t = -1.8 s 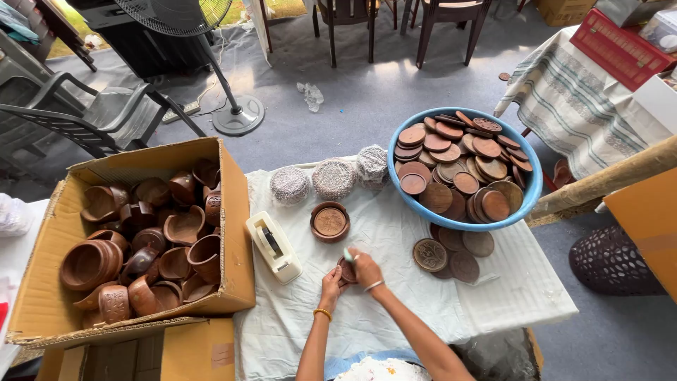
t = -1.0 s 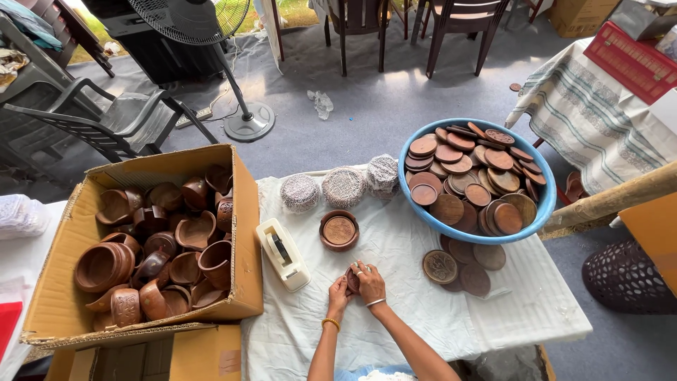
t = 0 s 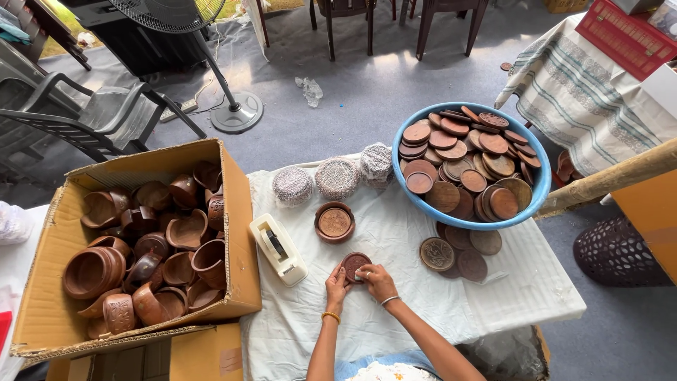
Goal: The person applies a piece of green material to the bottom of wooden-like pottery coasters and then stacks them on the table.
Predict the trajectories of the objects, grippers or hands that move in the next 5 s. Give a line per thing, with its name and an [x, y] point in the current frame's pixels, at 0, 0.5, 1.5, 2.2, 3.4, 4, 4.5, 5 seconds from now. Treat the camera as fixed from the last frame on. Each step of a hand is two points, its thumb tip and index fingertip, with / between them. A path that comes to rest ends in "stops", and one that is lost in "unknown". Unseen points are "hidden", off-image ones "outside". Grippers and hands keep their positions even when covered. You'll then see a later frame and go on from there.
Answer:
small pale green pad: [359, 275] [346, 260] [357, 270] [356, 271] [363, 260] [366, 256] [364, 262] [362, 257]
left hand: [342, 266]/[345, 259] [340, 265]/[346, 259] [344, 265]/[344, 255] [342, 264]/[345, 257] [355, 273]/[344, 253] stops
right hand: [363, 278]/[355, 272] [351, 260]/[347, 258] [363, 272]/[356, 269] [358, 275]/[354, 270] [363, 262]/[361, 260] [367, 262]/[364, 259] [366, 266]/[363, 263] [364, 259]/[361, 256]

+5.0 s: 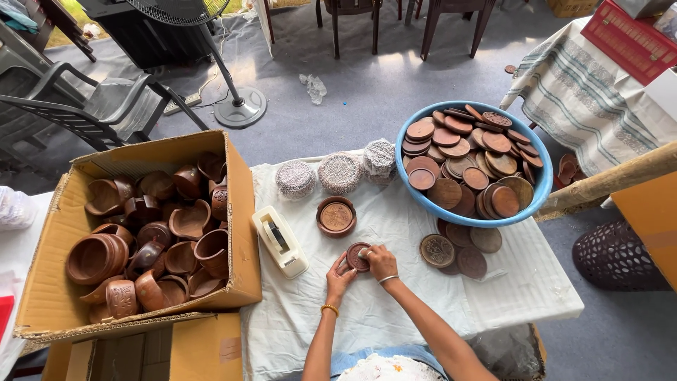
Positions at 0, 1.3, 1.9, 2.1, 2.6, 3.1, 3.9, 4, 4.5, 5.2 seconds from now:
small pale green pad: [363, 253] [355, 260] [350, 256] [348, 254] [358, 262] hidden hidden hidden hidden hidden
left hand: [355, 270]/[345, 250] [357, 270]/[348, 252] [357, 269]/[346, 252] [357, 268]/[346, 251] [357, 269]/[350, 254] [358, 270]/[352, 256] [359, 270]/[351, 257] [359, 271]/[352, 257] [363, 276]/[358, 265] [358, 274]/[351, 266]
right hand: [364, 256]/[361, 253] [360, 263]/[355, 259] [353, 251]/[351, 250] [354, 254]/[351, 253] [358, 267]/[355, 264] [357, 246]/[356, 245] [364, 243]/[359, 241] [366, 246]/[362, 242] [366, 256]/[357, 250] [357, 258]/[348, 246]

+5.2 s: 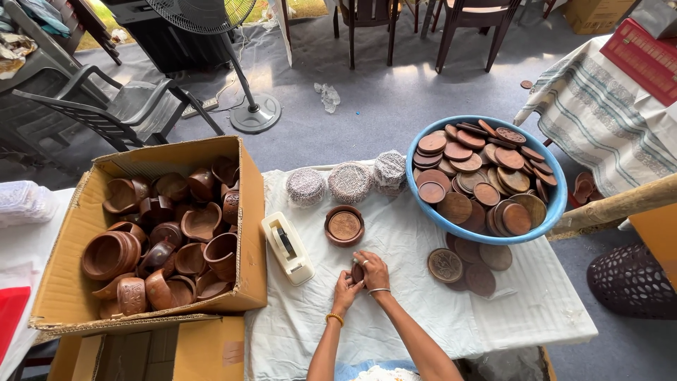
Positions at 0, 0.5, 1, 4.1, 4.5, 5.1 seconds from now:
round dark reddish-brown coaster: [359, 273] [366, 269] [362, 270] [372, 277] stops
small pale green pad: hidden [357, 261] [372, 261] [380, 265] [380, 263] [369, 264]
right hand: [363, 264]/[355, 252] [355, 274]/[346, 268] [365, 272]/[368, 253] [379, 268]/[376, 255] [381, 268]/[378, 255] [375, 270]/[366, 258]

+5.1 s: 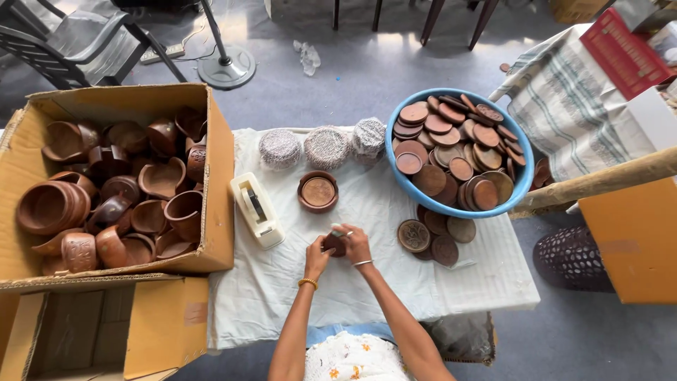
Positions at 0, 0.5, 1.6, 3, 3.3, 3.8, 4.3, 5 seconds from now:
small pale green pad: [337, 231] [335, 226] [324, 232] [332, 228] [326, 232] [333, 228] [327, 232] [326, 234]
right hand: [343, 237]/[335, 225] [338, 233]/[330, 221] [330, 242]/[317, 235] [334, 231]/[329, 223] [329, 242]/[320, 232] [337, 238]/[335, 220] [331, 234]/[321, 226] [330, 239]/[322, 229]

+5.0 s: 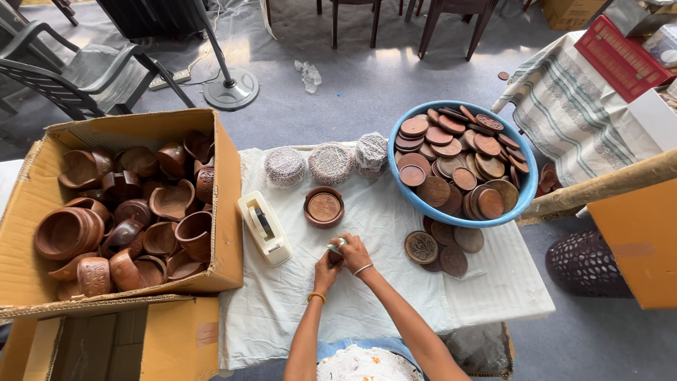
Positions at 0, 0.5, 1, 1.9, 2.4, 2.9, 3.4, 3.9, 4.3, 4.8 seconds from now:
small pale green pad: [333, 248] [342, 241] [343, 247] [345, 249] [332, 248] [336, 245] [347, 246] [334, 247] [349, 249] [335, 247]
right hand: [338, 252]/[329, 242] [347, 243]/[343, 233] [345, 243]/[340, 234] [348, 241]/[346, 235] [340, 254]/[333, 247] [341, 249]/[334, 240] [352, 245]/[348, 235] [339, 252]/[326, 245] [352, 244]/[349, 234] [341, 253]/[331, 244]

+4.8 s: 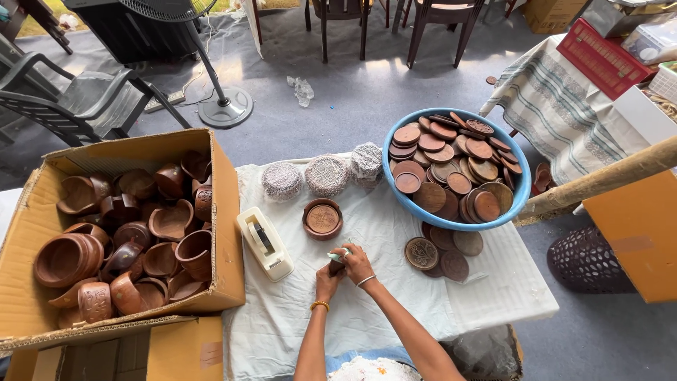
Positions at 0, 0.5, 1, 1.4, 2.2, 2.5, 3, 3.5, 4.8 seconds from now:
right hand: [342, 260]/[332, 252] [349, 251]/[342, 242] [342, 261]/[330, 251] [343, 261]/[330, 249] [341, 260]/[331, 253] [349, 252]/[344, 244] [348, 258]/[340, 244] [346, 258]/[334, 249] [344, 253]/[339, 246]

